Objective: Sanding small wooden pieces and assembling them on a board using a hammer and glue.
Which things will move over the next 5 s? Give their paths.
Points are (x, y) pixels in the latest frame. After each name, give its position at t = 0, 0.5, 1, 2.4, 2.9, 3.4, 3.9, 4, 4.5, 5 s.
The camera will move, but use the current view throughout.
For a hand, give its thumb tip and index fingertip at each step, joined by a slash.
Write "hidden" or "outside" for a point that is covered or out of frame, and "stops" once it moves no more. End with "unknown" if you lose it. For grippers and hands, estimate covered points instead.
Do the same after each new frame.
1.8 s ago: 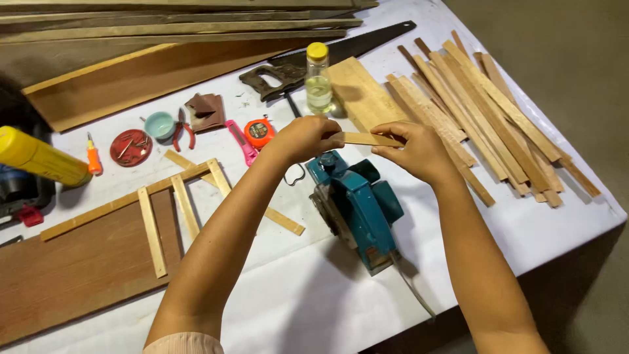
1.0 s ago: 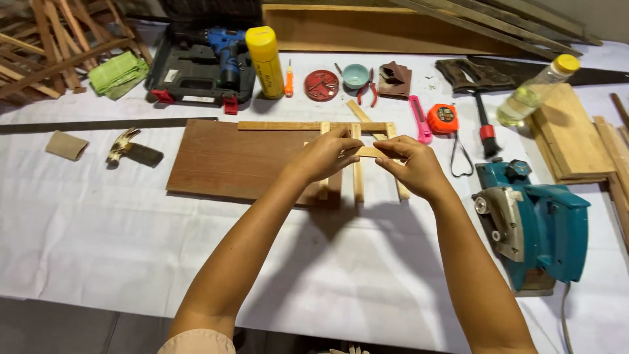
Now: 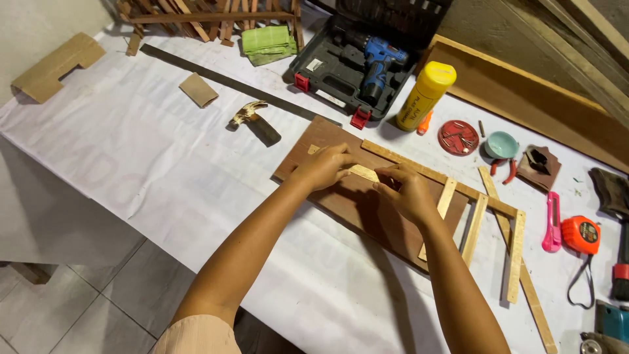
thin wooden strip: (352, 168) (245, 132) (184, 110) (181, 103) (187, 104) (191, 105) (185, 102) (184, 100) (193, 106) (187, 103)
small brown sandpaper block: (199, 89) (199, 89) (199, 89) (217, 92) (207, 95) (211, 94) (211, 110) (206, 109) (211, 112) (189, 101)
left hand: (349, 173)/(355, 162) (244, 138)/(251, 128) (185, 115)/(192, 108) (179, 103)/(183, 100) (185, 105)/(186, 102) (187, 106)/(191, 101) (181, 100)/(187, 99) (180, 100)/(185, 98) (183, 101)/(184, 88) (178, 96)/(175, 90)
right hand: (376, 186)/(377, 170) (267, 148)/(271, 137) (208, 123)/(201, 111) (206, 96)/(204, 81) (197, 105)/(193, 75) (196, 80)/(195, 83) (209, 124)/(194, 106) (207, 123)/(189, 102) (212, 123)/(196, 107) (186, 110)/(172, 96)

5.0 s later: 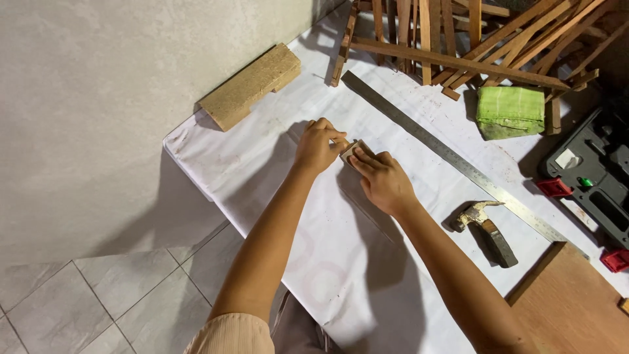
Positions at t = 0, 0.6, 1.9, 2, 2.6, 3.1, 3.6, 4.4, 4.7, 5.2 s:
thin wooden strip: (354, 157) (355, 157) (350, 146) (348, 143) (358, 157) (354, 153) (351, 151) (354, 158) stops
small brown sandpaper block: (361, 158) (369, 164) (361, 155) (355, 148) (361, 128) (331, 119) (339, 134) (333, 132) (341, 135) (336, 130)
left hand: (345, 145)/(344, 136) (341, 145)/(337, 132) (316, 131)/(331, 109) (315, 133)/(330, 106) (354, 164)/(357, 156) (355, 177)/(362, 163) (346, 175)/(350, 175) (347, 179)/(349, 180) (340, 178)/(340, 181) (345, 174)/(349, 170)
right hand: (364, 178)/(352, 156) (374, 186)/(361, 163) (368, 177)/(354, 157) (360, 166)/(347, 147) (372, 141)/(357, 124) (337, 134)/(325, 119) (347, 150)/(331, 135) (338, 146)/(325, 134) (349, 148)/(333, 139) (344, 146)/(329, 131)

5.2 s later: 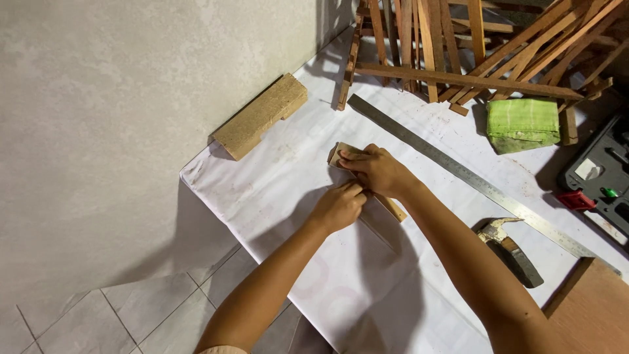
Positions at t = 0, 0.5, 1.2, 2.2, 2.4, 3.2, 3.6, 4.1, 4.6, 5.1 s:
thin wooden strip: (371, 186) (369, 183) (371, 189) (373, 188) (377, 186) (365, 177) (361, 179) (360, 180) (377, 188) (382, 191)
small brown sandpaper block: (349, 160) (348, 154) (402, 217) (383, 193) (398, 205) (382, 191) (355, 162) (354, 163) (389, 159) (416, 177)
left hand: (360, 204)/(365, 199) (360, 202)/(359, 204) (358, 197)/(367, 188) (359, 183)/(366, 184) (345, 169)/(355, 163) (336, 163)/(348, 129) (338, 156)/(337, 117) (339, 162)/(340, 126) (352, 177)/(367, 151) (369, 183)/(380, 179)
right hand: (358, 175)/(342, 162) (354, 167)/(342, 156) (416, 242)/(397, 221) (391, 215)/(376, 196) (406, 224)/(391, 208) (394, 212)/(376, 194) (358, 183)/(341, 164) (360, 179)/(343, 167) (396, 176)/(376, 157) (427, 195)/(408, 174)

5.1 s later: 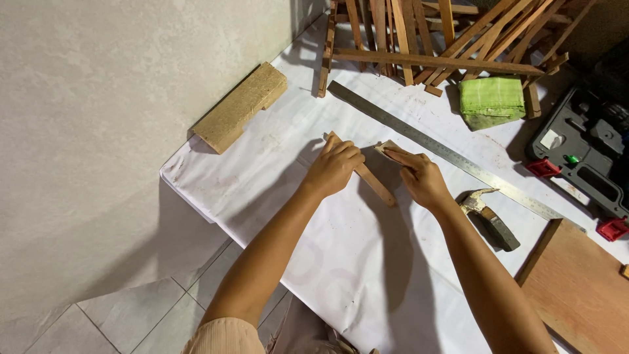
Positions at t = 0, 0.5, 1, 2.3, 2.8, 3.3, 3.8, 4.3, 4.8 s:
thin wooden strip: (363, 170) (357, 167) (354, 163) (350, 159) (358, 161) (353, 160) stops
small brown sandpaper block: (394, 153) (377, 153) (359, 163) (356, 159) (351, 136) (339, 142) (347, 148) (330, 138) (323, 135)
left hand: (350, 163)/(360, 159) (349, 167)/(350, 160) (321, 153)/(327, 139) (314, 147)/(325, 119) (322, 156)/(326, 122) (355, 196)/(350, 190) (350, 189)/(362, 168) (356, 190)/(361, 172) (359, 194)/(365, 174)
right hand: (405, 170)/(387, 151) (390, 169)/(371, 151) (367, 178)/(352, 166) (362, 170)/(349, 162) (358, 145)/(346, 130) (351, 157)/(334, 145) (363, 161)/(343, 154) (346, 153)/(325, 143) (339, 146)/(317, 140)

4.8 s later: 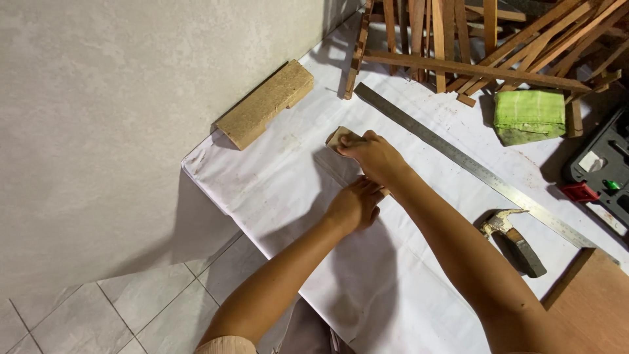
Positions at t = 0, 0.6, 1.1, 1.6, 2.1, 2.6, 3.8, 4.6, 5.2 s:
small brown sandpaper block: (346, 144) (368, 165) (390, 189) (371, 173) (378, 183) (407, 211) (368, 175) (363, 164) (370, 172)
left hand: (378, 209)/(386, 188) (337, 161)/(346, 147) (342, 160)/(349, 151) (346, 164)/(349, 151) (361, 172)/(345, 149) (358, 167)/(346, 145) (341, 159)/(348, 150) (344, 157)/(350, 149) (340, 154)/(348, 143)
right hand: (361, 157)/(338, 149) (371, 182)/(360, 169) (411, 213)/(385, 197) (388, 196)/(364, 178) (398, 206)/(371, 189) (426, 237)/(400, 217) (384, 196)/(360, 181) (364, 184)/(350, 172) (380, 193)/(363, 182)

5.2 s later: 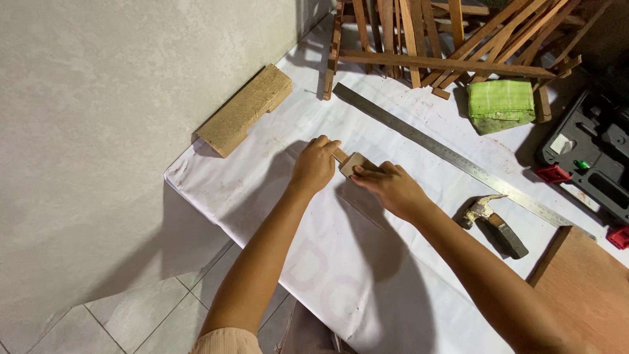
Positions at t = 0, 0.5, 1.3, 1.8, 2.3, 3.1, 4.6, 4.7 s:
thin wooden strip: (356, 169) (367, 175) (362, 177) (356, 175) (366, 180) (358, 172) stops
small brown sandpaper block: (361, 169) (363, 144) (338, 154) (334, 145) (365, 160) (359, 164) (368, 170) (359, 159)
left hand: (330, 153)/(337, 142) (345, 173)/(349, 154) (359, 206)/(363, 199) (367, 210)/(375, 191) (334, 170)/(337, 156) (333, 159)/(340, 153) (335, 157)/(340, 148) (336, 158)/(343, 141)
right hand: (372, 189)/(354, 179) (367, 155)/(356, 143) (351, 164)/(333, 158) (345, 157)/(327, 154) (369, 178)/(355, 164) (376, 183)/(351, 170) (382, 194)/(362, 179) (370, 181)/(349, 167)

